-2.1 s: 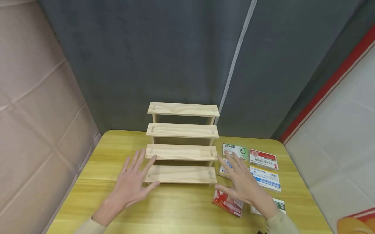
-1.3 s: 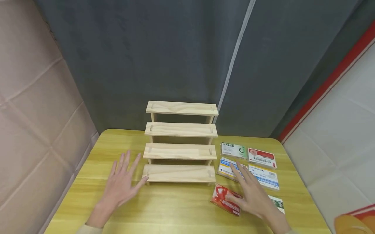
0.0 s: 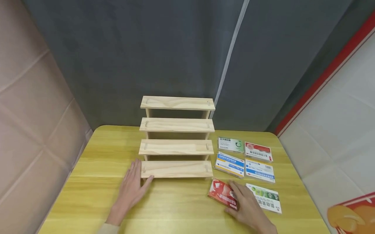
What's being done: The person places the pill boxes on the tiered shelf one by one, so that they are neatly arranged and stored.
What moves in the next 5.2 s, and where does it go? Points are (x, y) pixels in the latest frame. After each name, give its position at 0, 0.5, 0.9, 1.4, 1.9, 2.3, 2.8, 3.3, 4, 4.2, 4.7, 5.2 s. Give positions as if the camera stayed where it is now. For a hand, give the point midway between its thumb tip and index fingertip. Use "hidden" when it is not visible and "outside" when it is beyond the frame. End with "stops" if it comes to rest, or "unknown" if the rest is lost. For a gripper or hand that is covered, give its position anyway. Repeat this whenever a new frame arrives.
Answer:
red pill box: (224, 194) (224, 194) (224, 195) (225, 195) (230, 189) (236, 179) (239, 172) (241, 163) (231, 149) (229, 145) (220, 134) (211, 125)
right hand: (227, 198) (230, 199) (232, 201) (233, 203) (237, 198) (243, 190) (248, 183) (248, 174) (242, 158) (240, 154) (233, 144) (223, 132)

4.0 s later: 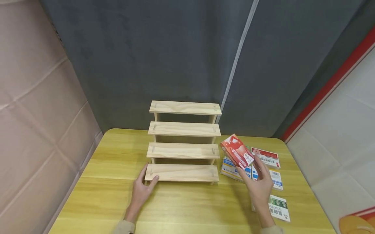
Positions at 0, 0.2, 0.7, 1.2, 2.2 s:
red pill box: (237, 152) (235, 148) (226, 137) (217, 129) (198, 113)
right hand: (248, 162) (246, 158) (239, 147) (229, 136) (211, 117)

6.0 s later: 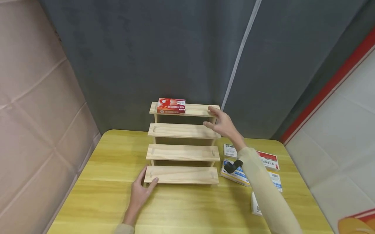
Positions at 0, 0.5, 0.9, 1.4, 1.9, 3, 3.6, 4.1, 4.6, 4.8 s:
white and green pill box: (257, 205) (257, 205) (257, 205) (257, 205) (257, 205) (257, 205) (257, 205) (257, 205) (257, 205) (274, 198)
right hand: (206, 115) (211, 120) (215, 127) (224, 139) (234, 154) (258, 179) (274, 193) (276, 200) (277, 206) (279, 209)

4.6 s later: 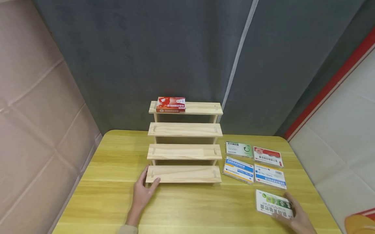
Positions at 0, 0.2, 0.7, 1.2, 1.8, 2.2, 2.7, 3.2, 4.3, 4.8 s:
white and green pill box: (274, 205) (275, 206) (273, 205) (273, 203) (275, 191) (274, 180) (269, 167) (271, 153) (257, 134) (248, 124)
right hand: (282, 204) (283, 207) (285, 210) (287, 209) (290, 197) (289, 186) (282, 173) (283, 162) (271, 143) (262, 132)

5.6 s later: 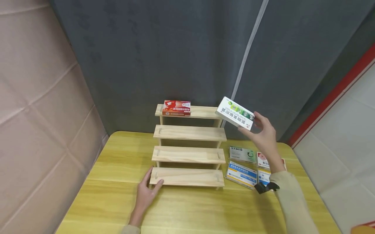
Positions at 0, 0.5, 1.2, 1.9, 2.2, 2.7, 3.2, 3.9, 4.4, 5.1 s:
white and green pill box: (235, 114) (226, 110) (213, 109) (208, 109) stops
right hand: (249, 121) (239, 115) (226, 110) (220, 110) (220, 110) (225, 113) (233, 119) (242, 128) (244, 138) (248, 151)

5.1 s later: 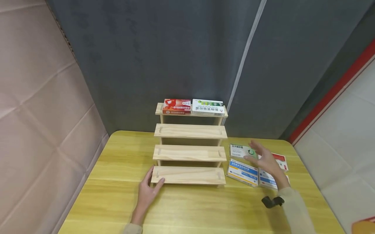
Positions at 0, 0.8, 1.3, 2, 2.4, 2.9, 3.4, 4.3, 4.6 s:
blue, white and yellow pill box: (243, 173) (243, 173) (243, 173) (243, 172) (245, 172) (248, 166) (249, 159) (239, 149) (230, 147)
right hand: (249, 149) (251, 165) (251, 173) (251, 177) (253, 177) (257, 171) (259, 164) (249, 154) (240, 152)

